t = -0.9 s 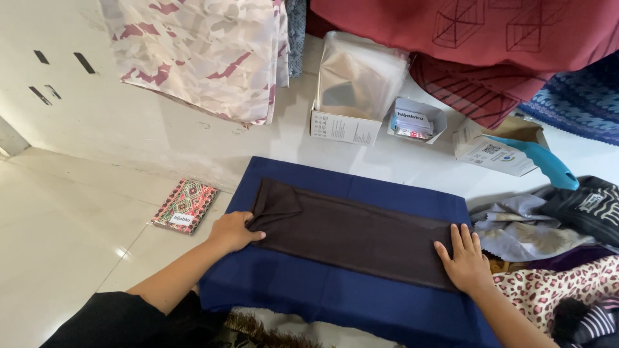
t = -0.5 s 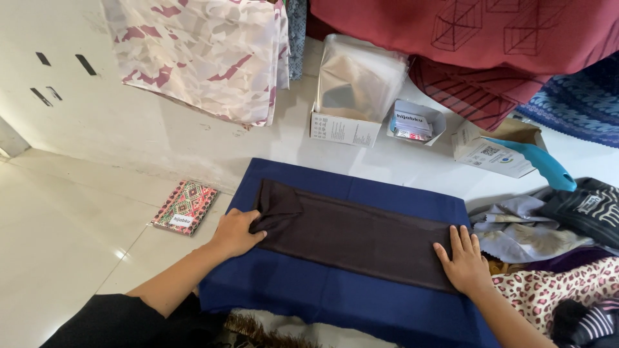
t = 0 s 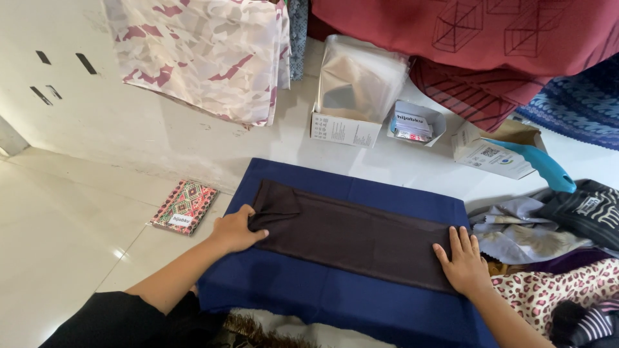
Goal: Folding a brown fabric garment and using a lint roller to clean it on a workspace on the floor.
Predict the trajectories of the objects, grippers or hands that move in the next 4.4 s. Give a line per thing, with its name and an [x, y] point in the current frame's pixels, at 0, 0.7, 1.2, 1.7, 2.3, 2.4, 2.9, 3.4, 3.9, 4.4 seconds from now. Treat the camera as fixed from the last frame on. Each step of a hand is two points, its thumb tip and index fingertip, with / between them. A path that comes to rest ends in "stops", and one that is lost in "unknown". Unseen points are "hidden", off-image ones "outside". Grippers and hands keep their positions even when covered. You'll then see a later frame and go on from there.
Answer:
left hand: [264, 232]/[252, 214] [260, 243]/[256, 235] [255, 246]/[252, 245] [252, 221]/[246, 220] [249, 229]/[245, 211] [244, 233]/[246, 211] [235, 241]/[249, 209] [234, 241]/[246, 211] [242, 244]/[249, 214] [238, 230]/[241, 218]

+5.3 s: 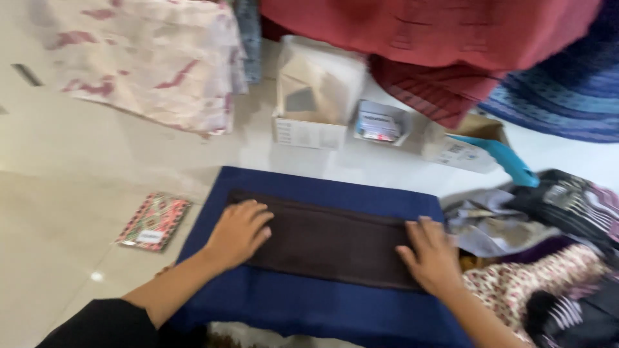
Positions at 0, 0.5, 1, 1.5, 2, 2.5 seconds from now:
left hand: [265, 231]/[267, 212] [265, 235]/[266, 204] [253, 209]/[256, 198] [238, 193]/[236, 193] [227, 203]/[229, 200] [230, 198]/[230, 194]
right hand: [401, 251]/[412, 224] [400, 256]/[407, 231] [426, 245]/[438, 227] [432, 236]/[431, 224] [435, 239]/[440, 234] [444, 245]/[448, 240]

